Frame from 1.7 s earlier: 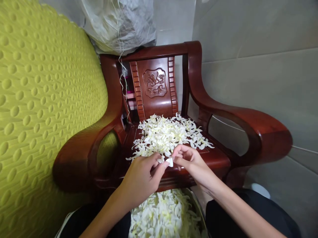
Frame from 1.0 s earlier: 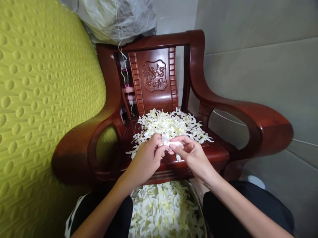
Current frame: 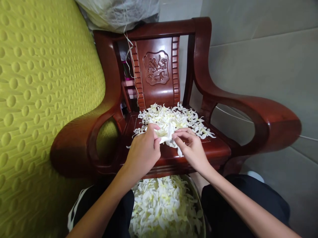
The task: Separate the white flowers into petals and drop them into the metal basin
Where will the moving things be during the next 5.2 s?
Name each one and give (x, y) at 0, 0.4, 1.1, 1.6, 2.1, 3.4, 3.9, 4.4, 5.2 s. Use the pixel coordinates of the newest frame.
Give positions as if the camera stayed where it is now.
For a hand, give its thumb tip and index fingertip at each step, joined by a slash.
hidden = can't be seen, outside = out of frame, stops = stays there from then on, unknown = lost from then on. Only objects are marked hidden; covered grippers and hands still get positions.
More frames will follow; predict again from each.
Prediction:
white flower: (166, 136) (167, 140) (165, 138) (172, 139) (172, 140) (170, 145) (166, 157) (166, 162) (167, 163)
left hand: (158, 139)/(160, 130) (163, 144)/(168, 137) (161, 141)/(163, 137) (161, 140)/(163, 143) (161, 141)/(162, 147) (166, 146)/(164, 154) (166, 152)/(167, 147) (162, 150)/(163, 154) (162, 143)/(160, 134)
right hand: (174, 135)/(171, 138) (170, 139)/(169, 136) (166, 138)/(167, 144) (171, 142)/(175, 146) (170, 144)/(172, 148) (170, 146)/(173, 151) (166, 162)/(169, 166) (165, 162)/(167, 171) (166, 161)/(169, 172)

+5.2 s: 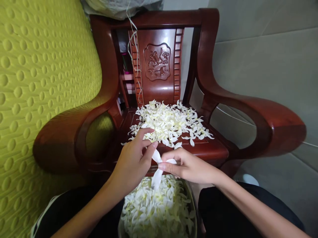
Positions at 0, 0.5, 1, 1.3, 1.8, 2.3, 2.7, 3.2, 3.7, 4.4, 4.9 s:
white flower: (160, 166) (162, 151) (162, 150) (165, 150) (155, 154) (161, 145) (158, 142) (157, 158) (152, 160) hidden hidden
left hand: (156, 143)/(154, 133) (161, 143)/(157, 139) (161, 150)/(158, 158) (163, 148)/(160, 156) (154, 157)/(158, 159) (160, 146)/(158, 155) (161, 147)/(160, 152) (159, 162)/(162, 167) (146, 172)/(146, 173) (145, 186)/(148, 174) (152, 170)/(150, 160)
right hand: (159, 164)/(162, 175) (163, 157)/(170, 171) (164, 153)/(167, 156) (168, 147)/(165, 149) (166, 166)/(160, 167) (171, 147)/(168, 146) (166, 148)/(163, 139) (161, 154)/(165, 164) (164, 145)/(165, 139) (172, 139)/(175, 138) (172, 126)/(169, 135)

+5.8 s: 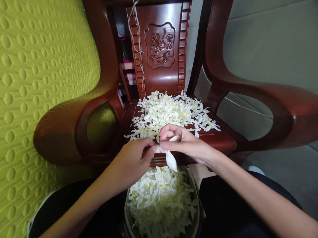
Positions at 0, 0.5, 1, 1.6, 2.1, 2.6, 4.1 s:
white flower: (168, 151) (163, 150) (162, 152) (159, 154) (161, 149) (160, 133) (163, 136)
left hand: (158, 148)/(158, 157) (151, 148)/(154, 155) unknown
right hand: (160, 148)/(162, 140) (158, 153)/(154, 144) (161, 178)/(167, 181) (160, 154)/(159, 158) (158, 146)/(158, 151) (158, 133)/(159, 132) (162, 143)/(176, 138)

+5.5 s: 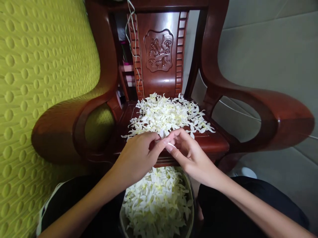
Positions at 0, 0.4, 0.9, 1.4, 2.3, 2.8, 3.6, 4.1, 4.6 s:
white flower: (169, 143) (165, 132) (168, 140) (163, 137) (168, 132) (164, 135) (170, 141) (166, 138) (164, 146)
left hand: (167, 140)/(162, 150) (164, 133)/(161, 143) (165, 139)/(159, 147) (169, 138)/(164, 151) (168, 137)/(166, 145) (163, 139)/(159, 149) (162, 143)/(157, 153) (170, 145)/(163, 152) (164, 140)/(166, 137)
right hand: (167, 146)/(168, 144) (174, 138)/(175, 137) (177, 140)/(178, 140) (182, 132)/(181, 131) (167, 147)/(164, 152) (164, 150)/(165, 155) (160, 152)/(162, 156) (169, 138)/(169, 140) (165, 147)/(166, 152)

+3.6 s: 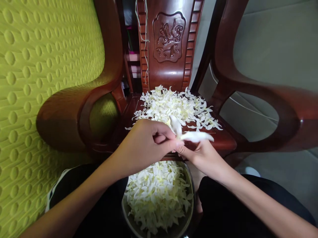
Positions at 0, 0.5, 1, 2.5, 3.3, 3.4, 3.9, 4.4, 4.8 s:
white flower: (181, 135) (177, 132) (175, 140) (172, 132) (175, 152) (175, 152) (175, 145) (181, 137) (174, 140)
left hand: (172, 137)/(167, 147) (181, 140)/(172, 146) (177, 133)/(178, 131) (168, 131)/(160, 136) (183, 149)/(167, 157) (181, 144)/(169, 154) (177, 141)/(170, 152) (175, 141)/(179, 143) (171, 141)/(175, 141)
right hand: (170, 146)/(170, 151) (180, 132)/(179, 134) (176, 142)/(176, 147) (175, 141)/(182, 137) (178, 137)/(177, 138) (178, 138)/(178, 134) (186, 137)/(195, 134) (179, 140)/(181, 140) (176, 143)/(175, 141)

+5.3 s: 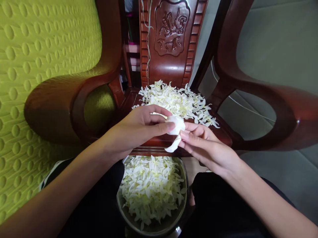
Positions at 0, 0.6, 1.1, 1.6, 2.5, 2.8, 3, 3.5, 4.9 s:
white flower: (176, 130) (177, 133) (178, 136) (175, 135) (174, 146) (175, 141) (171, 146) (164, 154) (174, 135)
left hand: (173, 126)/(171, 118) (171, 128)/(165, 121) (173, 134)/(171, 126) (168, 135)/(172, 129) (172, 136)/(170, 147) (171, 134)/(175, 130) (175, 131)/(172, 143) (169, 129)/(155, 144) (178, 138)/(182, 123)
right hand: (177, 134)/(176, 131) (179, 137)/(170, 124) (174, 134)/(172, 131) (173, 134)/(170, 133) (175, 131)/(176, 162) (169, 142)/(169, 158) (169, 143)/(171, 158) (165, 154)/(170, 169) (176, 139)/(183, 157)

